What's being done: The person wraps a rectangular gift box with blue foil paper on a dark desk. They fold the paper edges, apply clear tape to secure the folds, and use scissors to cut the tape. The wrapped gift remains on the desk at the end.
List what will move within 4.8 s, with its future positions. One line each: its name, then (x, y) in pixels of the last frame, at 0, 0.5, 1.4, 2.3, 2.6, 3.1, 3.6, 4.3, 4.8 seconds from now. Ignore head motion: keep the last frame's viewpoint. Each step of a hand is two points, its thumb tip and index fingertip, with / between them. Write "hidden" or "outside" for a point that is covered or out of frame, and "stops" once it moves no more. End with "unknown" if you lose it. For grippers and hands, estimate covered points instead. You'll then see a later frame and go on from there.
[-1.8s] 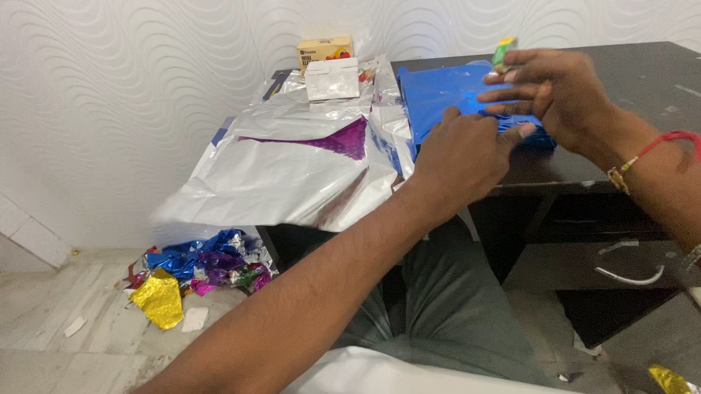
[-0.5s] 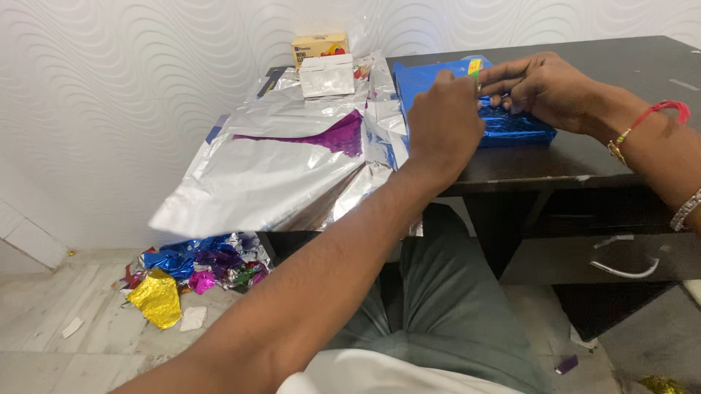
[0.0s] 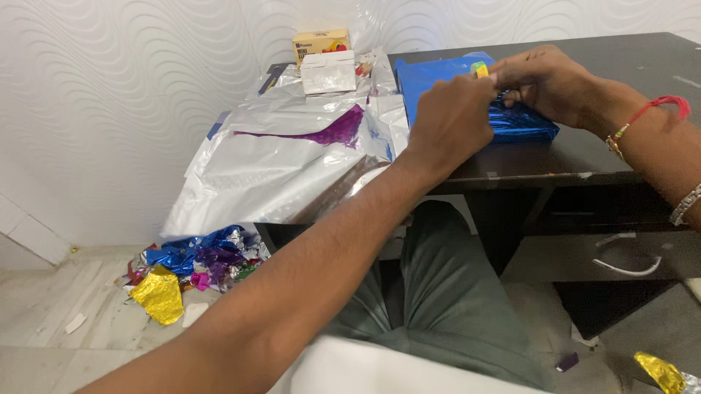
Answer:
small clear tape roll with green and yellow core: (480, 72) (473, 78) (477, 79) (472, 84) (474, 84) (476, 82) (474, 84) (471, 82) (465, 85)
left hand: (483, 104)/(488, 92) (499, 104)/(501, 105) (481, 114)/(465, 106) (478, 119)/(471, 107) (482, 123)/(473, 107) (487, 124)/(478, 124) (503, 127)/(486, 126) (502, 141)/(484, 134) (504, 147)/(487, 148)

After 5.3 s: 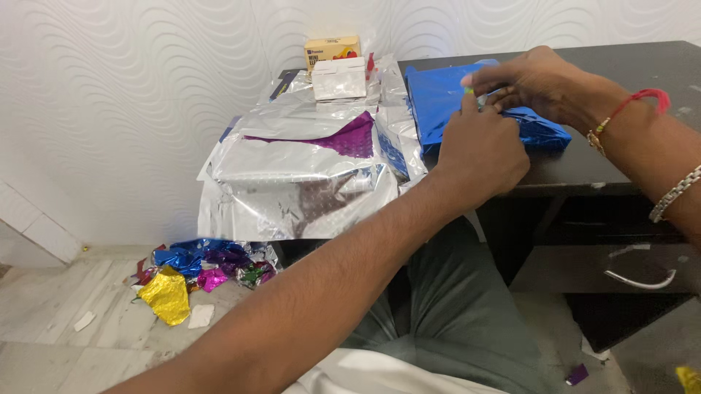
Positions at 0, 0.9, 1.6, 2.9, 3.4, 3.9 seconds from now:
small clear tape roll with green and yellow core: (469, 88) (478, 83) (478, 82) (477, 74) (476, 77) (474, 71)
left hand: (514, 152)/(498, 138) (514, 150)/(490, 143) (552, 136)/(496, 151) (482, 77)/(479, 57) (481, 73)/(475, 64) (481, 74)/(477, 54)
right hand: (477, 88)/(482, 90) (483, 86)/(480, 75) (484, 84)/(484, 79) (491, 95)/(488, 82) (496, 116)/(488, 106) (497, 117)/(484, 111)

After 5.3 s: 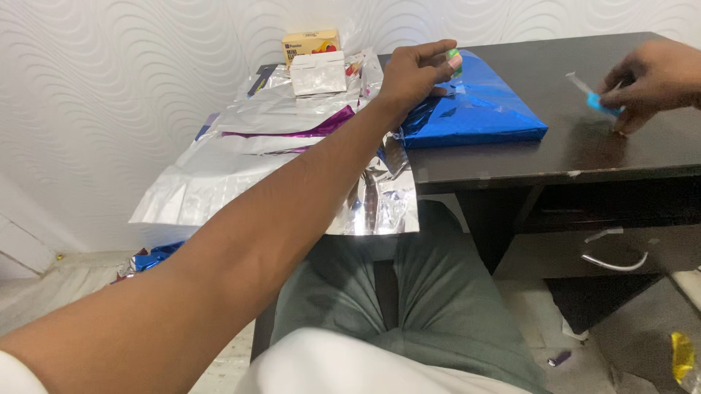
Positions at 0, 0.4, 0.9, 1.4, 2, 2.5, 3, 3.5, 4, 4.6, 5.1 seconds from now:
small clear tape roll with green and yellow core: (455, 62) (462, 59) (460, 60) (461, 59) (459, 53) (462, 53) (462, 53) (453, 43) (444, 40) stops
small scissors with light blue handles: (592, 96) (562, 87) (522, 104) (500, 96) (487, 93) (476, 89) (474, 90) (515, 69) (577, 93) stops
left hand: (460, 64)/(454, 43) (466, 66)/(462, 42) (466, 64)/(461, 42) (465, 66)/(455, 43) (464, 63)/(457, 37) (465, 62)/(460, 37) (466, 63)/(460, 36) (459, 52)/(452, 28) (452, 47)/(438, 25) stops
right hand: (602, 105)/(613, 92) (570, 100)/(576, 89) (548, 109)/(530, 89) (530, 98)/(528, 92) (524, 93)/(508, 78) (522, 86)/(499, 72) (522, 84)/(499, 75) (540, 70)/(553, 65) (557, 71)/(560, 62) (474, 118)/(492, 112) (476, 92)/(475, 83)

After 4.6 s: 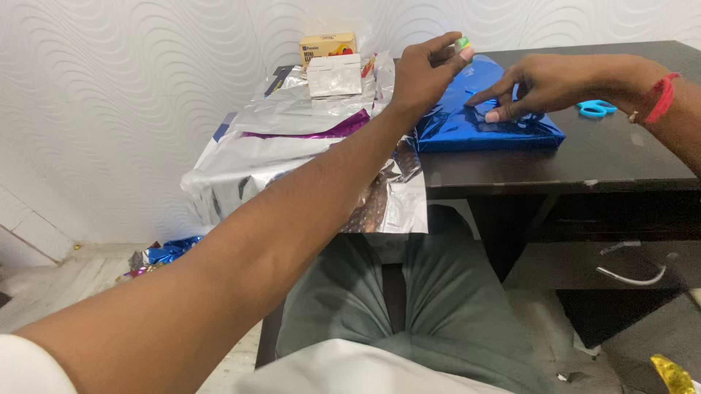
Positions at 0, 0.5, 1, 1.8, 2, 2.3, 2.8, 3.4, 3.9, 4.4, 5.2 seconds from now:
small clear tape roll with green and yellow core: (463, 47) (460, 48) (463, 46) (461, 38) (465, 35) (458, 52) (445, 87) (446, 93) (448, 91) (446, 93) (444, 79)
left hand: (470, 54)/(458, 34) (470, 53)/(456, 33) (470, 52)/(458, 33) (464, 27)/(459, 33) (468, 30)/(461, 32) (464, 53)/(454, 36) (455, 79)/(437, 81) (444, 130)/(428, 85) (444, 115)/(433, 60) (445, 132)/(426, 79) (438, 85)/(430, 67)
right hand: (488, 124)/(507, 118) (491, 98)/(490, 90) (488, 119)/(479, 100) (498, 41)/(488, 45) (484, 48)/(480, 48) (477, 60)/(473, 67) (461, 95)/(459, 96) (469, 90)/(472, 88) (471, 91)/(469, 85) (469, 93)/(475, 84) (467, 89)/(467, 87)

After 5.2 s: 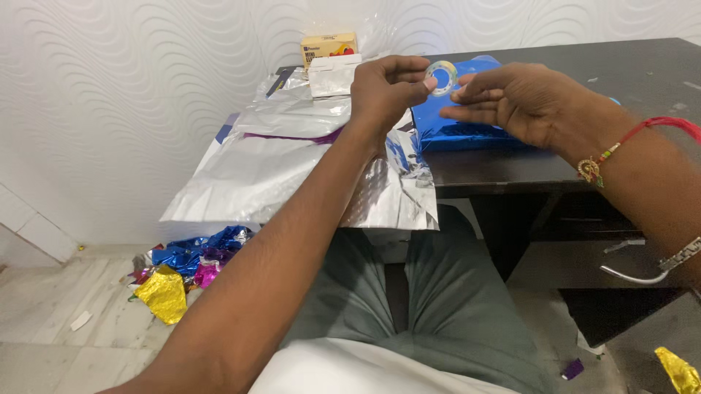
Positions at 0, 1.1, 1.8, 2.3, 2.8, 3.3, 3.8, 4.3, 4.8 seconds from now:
small clear tape roll with green and yellow core: (440, 78) (430, 101) (433, 103) (430, 106) (429, 105) (420, 103) stops
left hand: (434, 84)/(426, 65) (419, 95)/(422, 82) (424, 98)/(432, 83) (421, 99)/(430, 85) (420, 97)/(429, 83) (417, 98)/(428, 88) (426, 99)/(433, 81) (419, 97)/(421, 84) (420, 98)/(419, 84)
right hand: (463, 88)/(464, 85) (460, 110)/(465, 110) (453, 118)/(453, 113) (463, 130)/(459, 121) (465, 128)/(456, 118) (460, 125)/(443, 122) (463, 123)/(439, 125) (473, 123)/(434, 127) (478, 124)/(441, 132)

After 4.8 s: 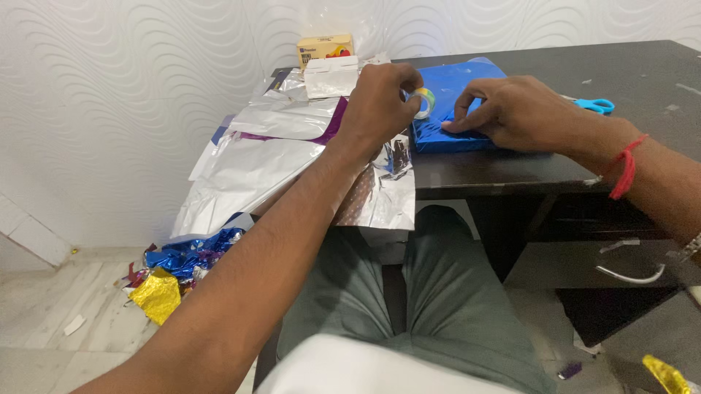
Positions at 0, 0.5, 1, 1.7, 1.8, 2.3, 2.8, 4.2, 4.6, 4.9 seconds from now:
small scissors with light blue handles: (587, 104) (587, 104) (585, 110) (497, 79) (482, 82) (458, 105) (486, 78) (485, 100) (469, 95) (459, 101)
right hand: (477, 124)/(440, 132) (574, 83)/(578, 71) (599, 114)/(619, 95) (480, 102)/(485, 81) (465, 109)/(466, 89) (444, 126)/(446, 115) (469, 101)/(471, 84) (509, 103)/(482, 86) (496, 93)/(469, 80) (488, 98)/(457, 93)

